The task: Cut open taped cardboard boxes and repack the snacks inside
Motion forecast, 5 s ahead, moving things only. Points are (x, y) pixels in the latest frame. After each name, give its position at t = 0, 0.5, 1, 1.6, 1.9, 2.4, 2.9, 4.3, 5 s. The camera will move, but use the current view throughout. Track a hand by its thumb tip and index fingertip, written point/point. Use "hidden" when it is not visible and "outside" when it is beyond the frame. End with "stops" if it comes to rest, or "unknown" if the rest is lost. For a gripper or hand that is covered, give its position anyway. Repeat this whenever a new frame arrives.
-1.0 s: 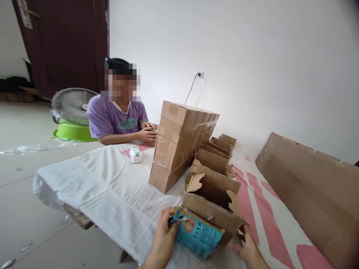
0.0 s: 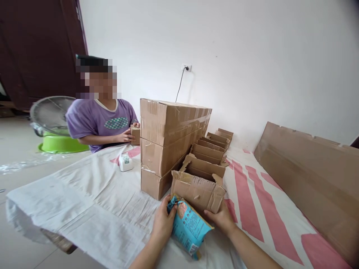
blue snack bag: (190, 227) (189, 233) (195, 253) outside stops
small taped cardboard box: (135, 134) (135, 134) (135, 134) (135, 134) (135, 134) (123, 203) outside outside outside
left hand: (175, 205)/(174, 197) (173, 206)/(173, 204) (176, 222)/(170, 206) (159, 223)/(161, 217) (99, 210)/(102, 204) (90, 213)/(86, 209) (167, 245)/(169, 240) outside/(183, 246) (179, 268)/outside

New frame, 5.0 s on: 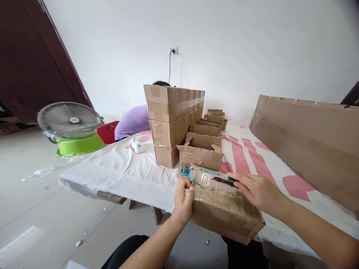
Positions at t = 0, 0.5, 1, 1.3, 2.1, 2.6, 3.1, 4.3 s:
green utility knife: (231, 181) (220, 188) (269, 201) (279, 201) (283, 219) stops
left hand: (192, 185)/(191, 190) (191, 187)/(190, 191) (192, 186)/(193, 183) (194, 184)/(196, 182) (197, 182)/(198, 186) (197, 179)/(198, 184) stops
right hand: (237, 182)/(228, 175) (223, 186)/(220, 188) (271, 196)/(269, 195) (282, 197)/(271, 193) (240, 174)/(235, 174) (204, 176)/(202, 180) (203, 175)/(201, 178) (295, 213)/(302, 221)

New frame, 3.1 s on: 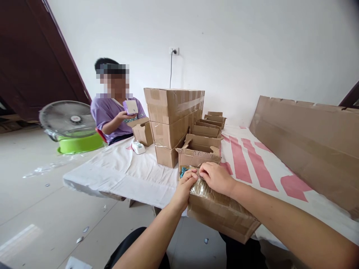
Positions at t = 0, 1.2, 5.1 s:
left hand: (197, 177)/(198, 181) (198, 176)/(196, 182) (204, 182)/(203, 176)
right hand: (202, 173)/(200, 176) (291, 210)/(297, 218) outside

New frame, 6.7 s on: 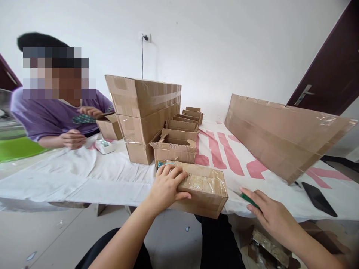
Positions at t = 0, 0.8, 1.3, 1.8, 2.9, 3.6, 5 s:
green utility knife: (248, 200) (240, 200) (235, 198) (243, 198) (231, 194) (232, 194) (221, 176)
left hand: (192, 196)/(188, 175) (204, 203)/(206, 184) (206, 201)/(208, 186) (206, 202)/(208, 186) (206, 199)/(208, 186) stops
right hand: (250, 204)/(241, 189) (252, 205)/(237, 193) (249, 202)/(234, 190) (247, 200)/(237, 190) (240, 199)/(232, 186) (237, 200)/(232, 184) (221, 178)/(218, 175)

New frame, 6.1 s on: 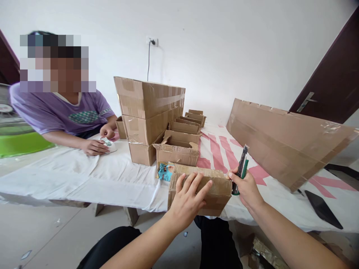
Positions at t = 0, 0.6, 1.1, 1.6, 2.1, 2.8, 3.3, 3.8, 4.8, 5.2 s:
green utility knife: (242, 169) (244, 168) (265, 172) (258, 220) (266, 217) (288, 190) (295, 191) (277, 186) (232, 174) (231, 175)
strip of clear tape: hidden hidden (232, 193) hidden hidden hidden hidden (293, 189) stops
left hand: (205, 199)/(211, 183) (205, 196)/(211, 186) (207, 206)/(215, 198) (205, 204)/(208, 195) (202, 195)/(199, 187) (202, 196)/(199, 187) (202, 195)/(200, 188) (203, 195)/(199, 185) (203, 196)/(199, 187) (204, 197)/(200, 184)
right hand: (228, 172)/(233, 173) (229, 170)/(235, 172) (251, 174)/(256, 175) (266, 228)/(257, 218) (264, 218)/(262, 215) (285, 194)/(290, 189) (291, 191)/(294, 188) unknown

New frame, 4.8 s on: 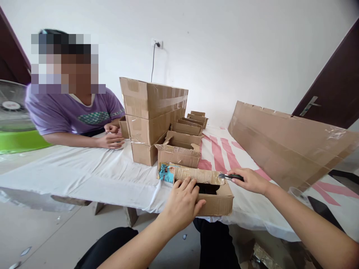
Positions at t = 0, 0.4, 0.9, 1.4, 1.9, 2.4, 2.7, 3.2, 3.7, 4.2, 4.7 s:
green utility knife: (234, 177) (233, 178) (232, 179) (235, 176) (230, 178) (230, 179) (228, 181) (231, 175) (229, 176) (226, 180) (227, 175)
right hand: (233, 180)/(226, 176) (233, 180)/(225, 177) (231, 183)/(224, 180) (235, 177)/(230, 174) (230, 180)/(225, 178) (230, 181)/(224, 179) (229, 184)/(223, 181) (232, 178)/(226, 176) (228, 178)/(223, 176) (226, 181)/(221, 179) (228, 177)/(223, 175)

